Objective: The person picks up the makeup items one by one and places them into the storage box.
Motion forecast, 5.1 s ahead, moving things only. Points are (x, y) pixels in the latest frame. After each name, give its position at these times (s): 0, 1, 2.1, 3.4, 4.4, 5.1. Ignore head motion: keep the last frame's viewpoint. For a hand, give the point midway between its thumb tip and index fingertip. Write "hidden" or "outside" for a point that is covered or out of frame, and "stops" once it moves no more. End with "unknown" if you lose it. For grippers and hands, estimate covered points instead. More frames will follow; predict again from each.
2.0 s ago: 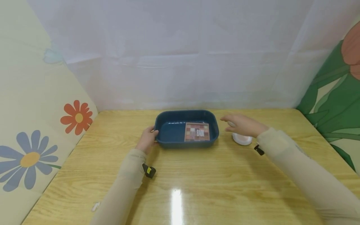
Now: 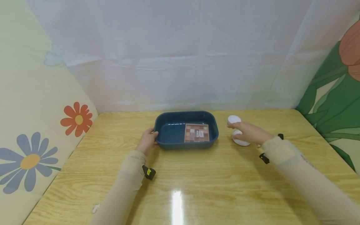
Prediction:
round pink blush compact: (242, 139) (241, 139) (239, 138) (237, 138) (235, 135) (235, 133)
right hand: (232, 132) (233, 132) (238, 138) (237, 139) (235, 135) (234, 134)

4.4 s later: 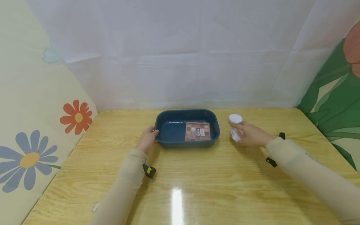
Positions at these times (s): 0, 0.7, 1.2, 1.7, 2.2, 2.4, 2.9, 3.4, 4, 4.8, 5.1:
round pink blush compact: (237, 134) (237, 132) (235, 131) (231, 131) (224, 131) (222, 131) (215, 131) (210, 131) (203, 129) (194, 126) (191, 126)
right hand: (236, 134) (235, 132) (234, 131) (231, 130) (224, 131) (222, 131) (215, 130) (210, 130) (202, 129) (192, 126) (190, 126)

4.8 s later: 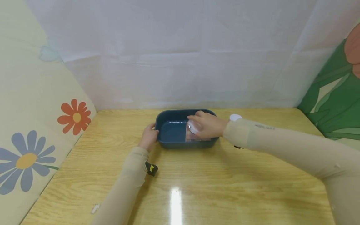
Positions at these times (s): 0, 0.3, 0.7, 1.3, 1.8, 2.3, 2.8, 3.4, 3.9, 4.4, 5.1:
round pink blush compact: (194, 126) (192, 126) (189, 128) (181, 129) (177, 130) (174, 131) (172, 134) (173, 136) (173, 136) (175, 136) (177, 135)
right hand: (192, 126) (191, 126) (187, 129) (180, 131) (176, 131) (173, 133) (171, 134) (171, 135) (173, 136) (173, 137) (181, 132)

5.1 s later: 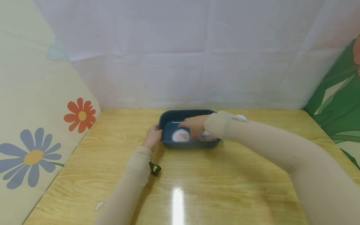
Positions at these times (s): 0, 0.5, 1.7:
right hand: (185, 133) (192, 132) (198, 132)

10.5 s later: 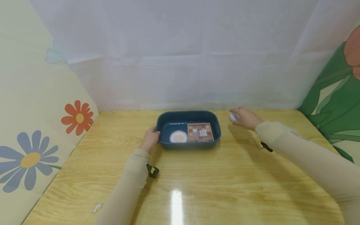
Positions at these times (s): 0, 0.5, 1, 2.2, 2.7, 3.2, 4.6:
small white-lidded jar: (235, 117) (229, 115) (221, 116) (210, 120) (206, 119) (202, 120) (189, 121)
right hand: (234, 116) (228, 115) (220, 116) (209, 120) (206, 121) (201, 122) (188, 123)

